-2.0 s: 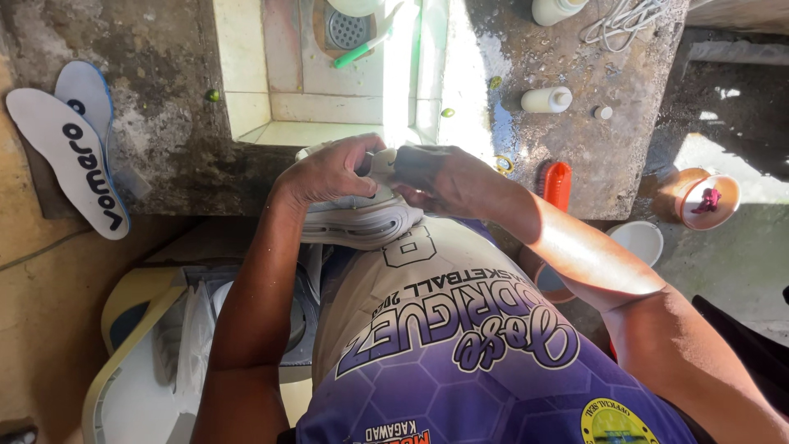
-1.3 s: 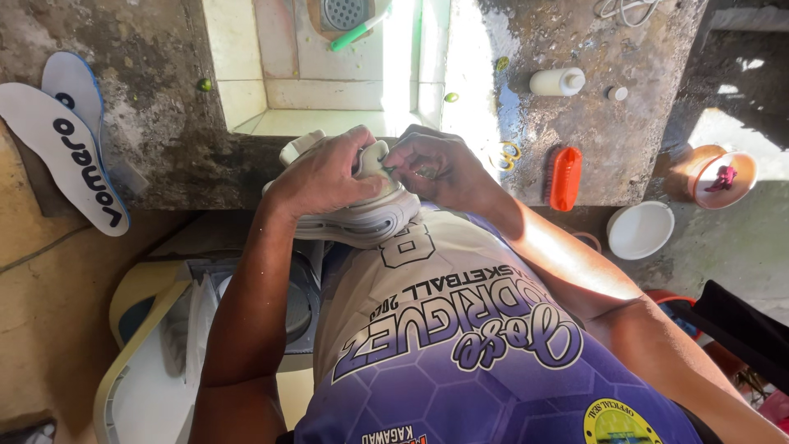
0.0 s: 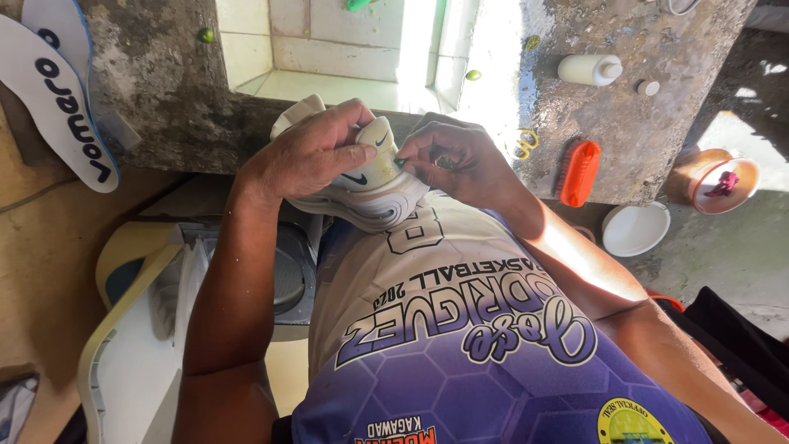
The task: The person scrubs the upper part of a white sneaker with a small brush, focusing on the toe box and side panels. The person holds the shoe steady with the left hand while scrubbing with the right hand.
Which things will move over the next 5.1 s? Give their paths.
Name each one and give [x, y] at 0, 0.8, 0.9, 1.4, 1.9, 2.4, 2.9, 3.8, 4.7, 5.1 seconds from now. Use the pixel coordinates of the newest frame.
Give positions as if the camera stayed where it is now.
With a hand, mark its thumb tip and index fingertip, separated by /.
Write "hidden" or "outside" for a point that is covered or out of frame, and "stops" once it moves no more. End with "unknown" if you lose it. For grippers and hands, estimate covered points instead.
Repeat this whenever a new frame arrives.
left hand: [371, 151]/[374, 139] [398, 134]/[394, 134] [398, 131]/[394, 132] [403, 137]/[397, 133] [406, 136]/[401, 130] [409, 137]/[405, 135] [409, 142]/[405, 138] [409, 137]/[409, 137] stops
right hand: [407, 167]/[403, 156] [408, 159]/[392, 146] [409, 164]/[392, 149] [411, 165]/[398, 151] [408, 166]/[392, 153] [420, 166]/[401, 152] [417, 172]/[403, 156] [419, 169]/[405, 154] [419, 166]/[408, 151] [427, 170]/[416, 154]

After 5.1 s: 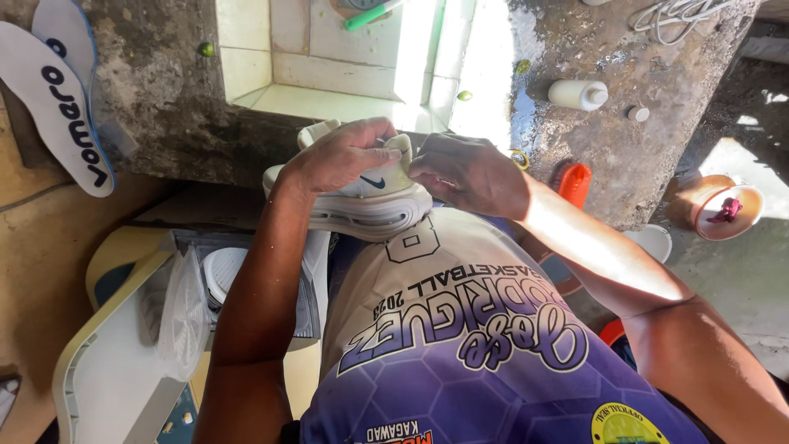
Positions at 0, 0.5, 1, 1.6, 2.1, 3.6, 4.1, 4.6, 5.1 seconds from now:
small green calamansi piece: hidden hidden hidden hidden hidden [438, 142] [431, 145] [428, 141] [421, 171]
left hand: [398, 152]/[398, 154] [402, 151]/[401, 154] [399, 147]/[398, 154] [403, 151]/[399, 156] [403, 152]/[399, 157] [396, 185]/[380, 153] [384, 198]/[368, 155] [381, 165]/[358, 160] [381, 170]/[361, 168]
right hand: [418, 186]/[407, 171] [398, 181]/[394, 170] [406, 181]/[395, 165] [405, 188]/[391, 170] [404, 186]/[394, 169] [449, 141]/[441, 136] [439, 152]/[433, 135] [440, 145]/[430, 137] [433, 178]/[427, 166]

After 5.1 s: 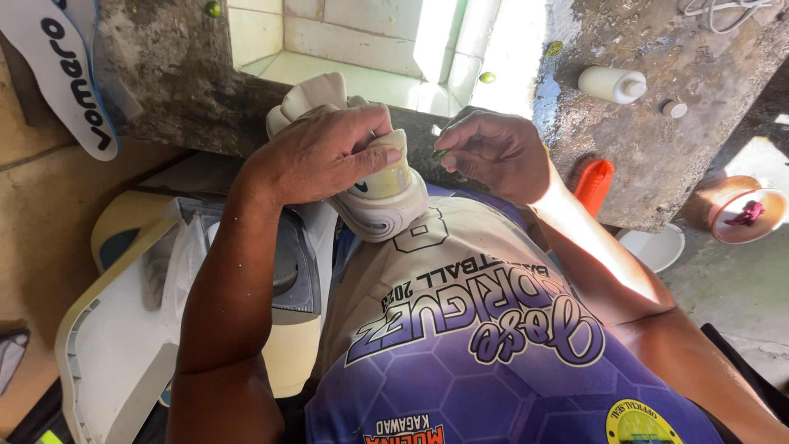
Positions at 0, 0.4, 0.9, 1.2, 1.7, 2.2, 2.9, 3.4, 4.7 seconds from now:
left hand: [398, 151]/[376, 146] [415, 138]/[395, 140] [425, 129]/[407, 135] [429, 131]/[412, 136] [429, 131]/[412, 139] [431, 125]/[420, 139] [427, 120]/[417, 137] [425, 123]/[416, 141] [432, 121]/[431, 124]
right hand: [451, 163]/[446, 149] [452, 160]/[446, 147] [414, 180]/[406, 162] [421, 181]/[411, 164] [429, 183]/[420, 168] [429, 179]/[416, 161] [433, 176]/[410, 159] [425, 178]/[408, 164] [437, 177]/[419, 152]

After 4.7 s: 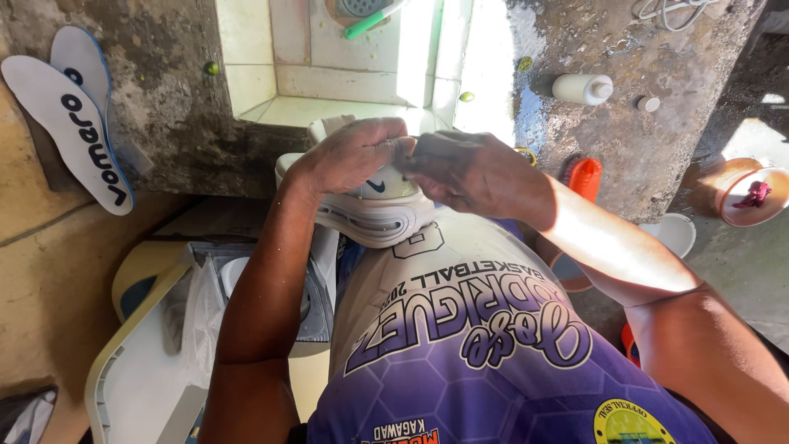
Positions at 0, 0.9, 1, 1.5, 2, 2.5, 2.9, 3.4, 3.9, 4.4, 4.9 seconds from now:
left hand: [410, 141]/[412, 144] [402, 148]/[407, 157] [402, 149]/[408, 155] [408, 146]/[411, 159] [404, 145]/[409, 159] [405, 143]/[403, 161] [406, 143]/[409, 155] [404, 147]/[414, 151] [406, 146]/[410, 155] [407, 145]/[401, 159] [410, 143]/[402, 159]
right hand: [419, 192]/[399, 170] [414, 196]/[401, 179] [414, 192]/[403, 178] [407, 195]/[404, 177] [405, 192]/[402, 175] [404, 190]/[401, 173] [402, 191]/[399, 171] [404, 191]/[400, 172] [399, 188]/[394, 167] [415, 192]/[405, 181] [413, 193]/[407, 175]

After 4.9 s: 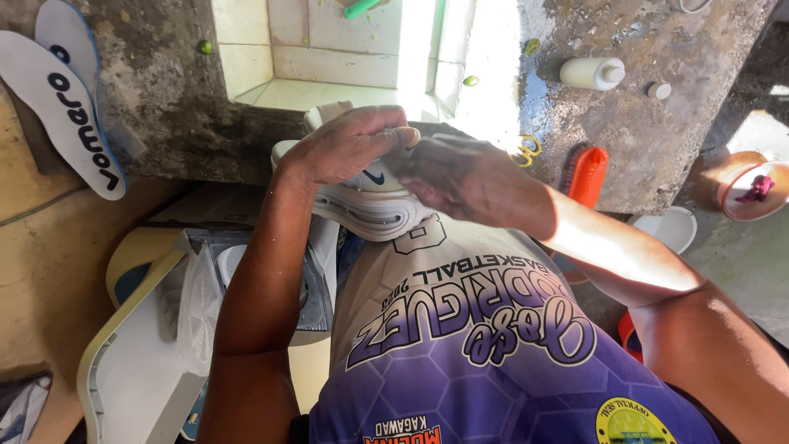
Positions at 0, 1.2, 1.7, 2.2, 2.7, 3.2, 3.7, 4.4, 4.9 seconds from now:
left hand: [410, 132]/[402, 149] [403, 132]/[397, 149] [399, 125]/[385, 143] [401, 125]/[392, 134] [410, 124]/[399, 136] stops
right hand: [413, 185]/[406, 166] [402, 186]/[396, 156] [404, 178]/[396, 165] [405, 177]/[397, 162] [413, 161]/[404, 148] [418, 166]/[403, 147] [413, 170]/[397, 148] [414, 173]/[402, 151] [419, 175]/[404, 148]

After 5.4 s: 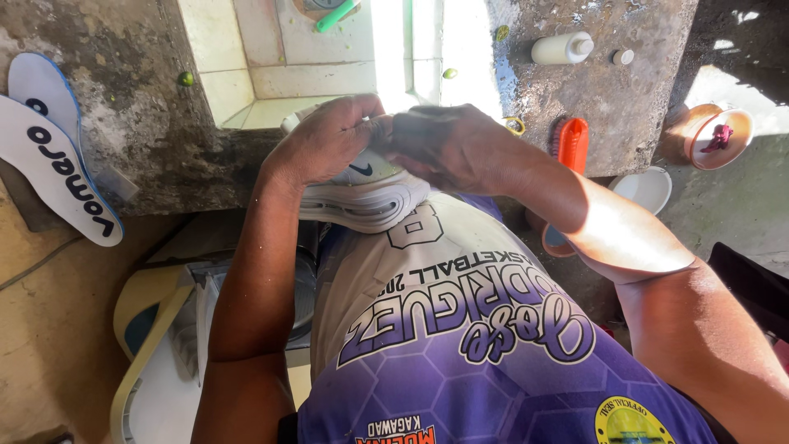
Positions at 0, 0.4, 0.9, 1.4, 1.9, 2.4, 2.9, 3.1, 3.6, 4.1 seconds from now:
white Nike sneaker: [357, 179] [358, 176] [359, 176] [358, 176] [358, 176] [360, 178] [361, 176] [363, 175] [358, 172] [329, 161]
left hand: [388, 120]/[381, 135] [393, 119]/[378, 139] [393, 118]/[382, 135] [388, 119]/[381, 135] [391, 120]/[380, 137] [387, 122]/[383, 137] [383, 148]/[379, 139] [382, 183]/[373, 140] [375, 130]/[354, 135] [331, 116]/[306, 129]
right hand: [400, 169]/[382, 137] [409, 156]/[393, 135] [398, 163]/[390, 144] [399, 159]/[394, 141] [398, 165]/[391, 144] [397, 165]/[381, 139] [431, 110]/[429, 97] [428, 118]/[428, 105] [441, 114]/[444, 108] [431, 129]/[434, 119]

